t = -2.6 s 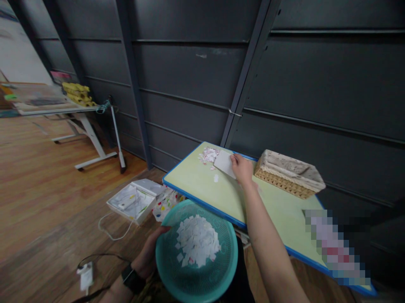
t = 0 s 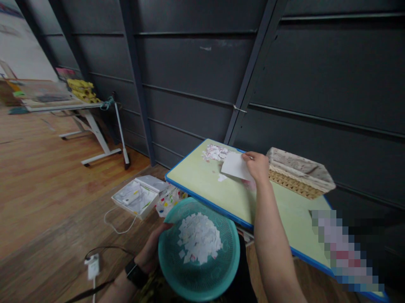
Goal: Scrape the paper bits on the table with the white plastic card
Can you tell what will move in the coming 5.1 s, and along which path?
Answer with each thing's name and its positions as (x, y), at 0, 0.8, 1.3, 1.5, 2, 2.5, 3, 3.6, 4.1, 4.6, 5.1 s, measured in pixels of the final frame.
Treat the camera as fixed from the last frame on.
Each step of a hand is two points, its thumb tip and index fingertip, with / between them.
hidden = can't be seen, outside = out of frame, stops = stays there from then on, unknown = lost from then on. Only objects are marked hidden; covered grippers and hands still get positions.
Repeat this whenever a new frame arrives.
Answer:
white plastic card: (235, 166) (235, 170) (232, 177) (233, 175) (225, 183) (226, 179) (233, 169) (224, 181) (237, 158) (217, 157) (227, 161)
teal plastic basin with paper bits: (199, 250) (199, 242) (199, 239) (198, 239) (199, 238) (197, 238) stops
small white paper scrap: (221, 178) (221, 178) (216, 187) (216, 189) (209, 198) hidden hidden hidden hidden hidden hidden
left hand: (175, 225)/(178, 231) (175, 223)/(178, 216) (174, 221)/(177, 223) stops
right hand: (244, 156)/(242, 156) (241, 160)/(238, 161) (235, 167)/(233, 168) (233, 166)/(232, 168) (224, 173)/(224, 175) (226, 171)/(225, 172) (237, 160)/(235, 161) (224, 171)/(223, 173) (248, 152)/(247, 153) (223, 158)/(222, 155) (233, 159)/(235, 159)

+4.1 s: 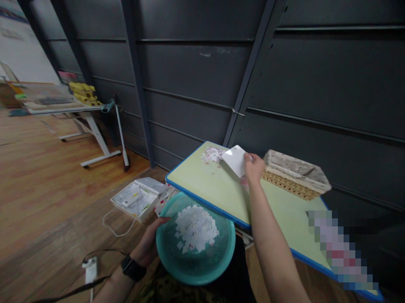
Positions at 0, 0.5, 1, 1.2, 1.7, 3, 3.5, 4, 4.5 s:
white plastic card: (235, 160) (216, 159) (226, 163) (223, 163) (219, 162) (213, 167) (186, 171) (205, 165) (223, 160)
teal plastic basin with paper bits: (196, 238) (197, 241) (195, 240) (196, 240) (196, 241) (196, 243) (196, 247) (200, 249) (204, 253)
left hand: (172, 220)/(173, 224) (173, 222)/(176, 223) (172, 222)/(174, 225) (172, 222)/(173, 225) (173, 222)/(174, 223) (173, 223)/(174, 223) (175, 226)/(178, 224) (180, 229)/(180, 233) (184, 233)/(189, 234)
right hand: (246, 154)/(246, 155) (222, 160)/(221, 157) (232, 161)/(234, 161) (229, 162)/(231, 163) (225, 162)/(226, 162) (221, 166)/(220, 167) (183, 180)/(182, 177) unknown

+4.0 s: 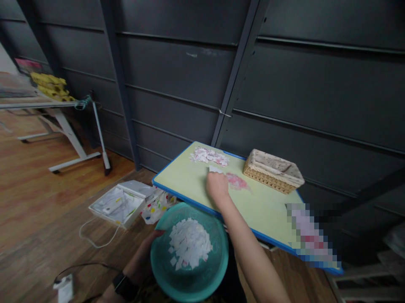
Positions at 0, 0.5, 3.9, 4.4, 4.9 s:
white plastic card: (193, 166) (211, 161) stops
teal plastic basin with paper bits: (190, 252) (194, 255) hidden (198, 254) hidden
pile of white and pink paper bits: (208, 157) (208, 157) (200, 156) stops
left hand: (168, 233)/(169, 237) (173, 237)/(178, 237) unknown

